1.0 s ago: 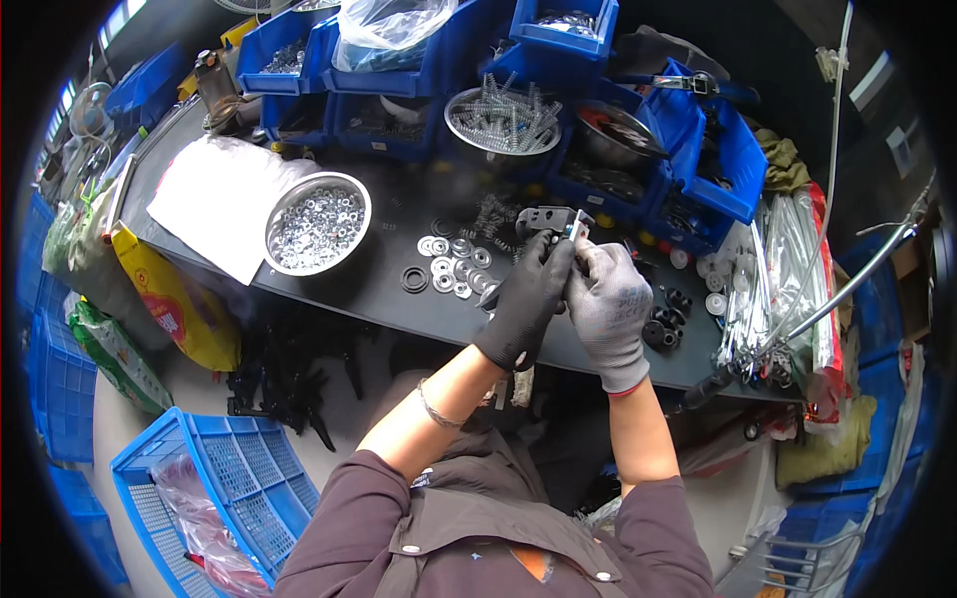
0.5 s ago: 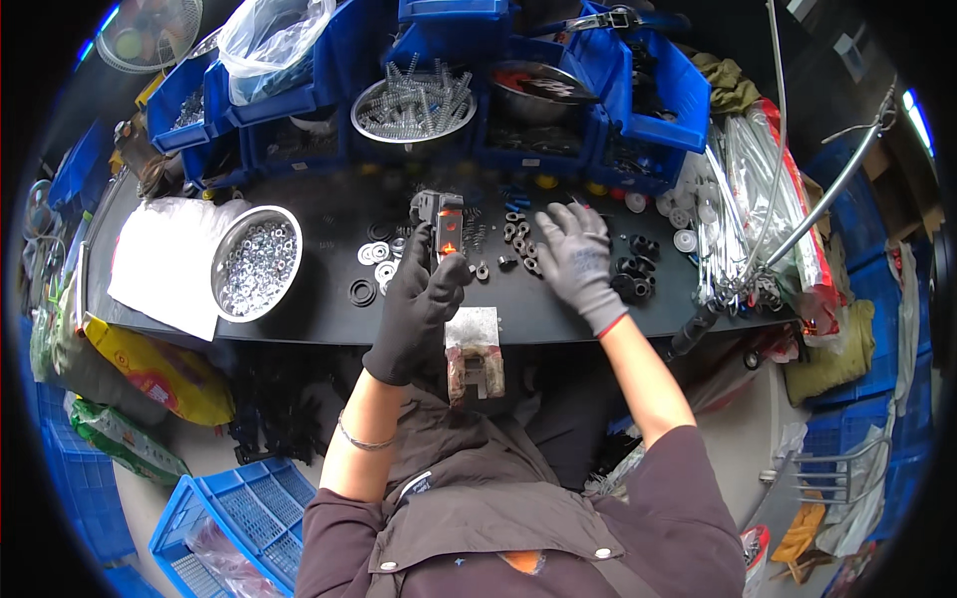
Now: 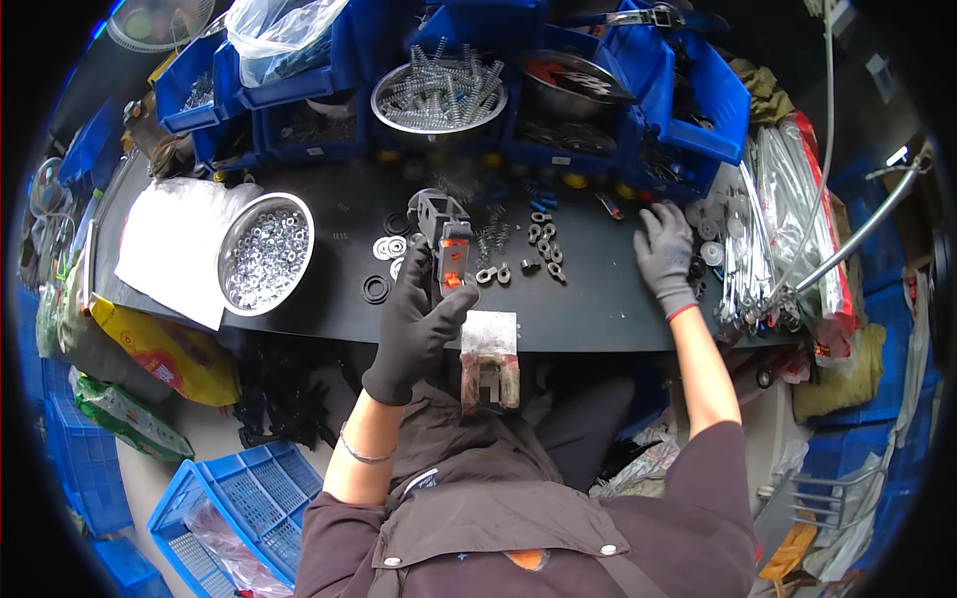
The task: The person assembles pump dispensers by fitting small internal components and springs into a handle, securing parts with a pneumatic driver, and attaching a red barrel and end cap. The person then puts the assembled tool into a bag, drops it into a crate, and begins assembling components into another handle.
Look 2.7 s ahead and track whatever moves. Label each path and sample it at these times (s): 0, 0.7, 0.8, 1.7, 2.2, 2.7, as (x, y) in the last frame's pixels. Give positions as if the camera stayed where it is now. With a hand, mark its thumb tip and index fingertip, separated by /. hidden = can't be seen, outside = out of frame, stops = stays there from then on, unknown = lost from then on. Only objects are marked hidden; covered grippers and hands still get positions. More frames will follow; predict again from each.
black pump handle assembly: (446, 239) (495, 273) (510, 285) (551, 324) (574, 308) (591, 279)
metal plunger rod: hidden hidden hidden hidden (774, 290) (738, 342)
left hand: (466, 295)/(449, 247) (501, 357)/(478, 260) (502, 368)/(488, 261) (525, 400)/(544, 328) (557, 385)/(560, 312) (582, 357)/(576, 280)
right hand: (640, 234)/(643, 216) (557, 279)/(550, 261) (571, 284)/(565, 265) (744, 335)/(753, 317) (782, 311)/(781, 315) (731, 370)/(713, 367)

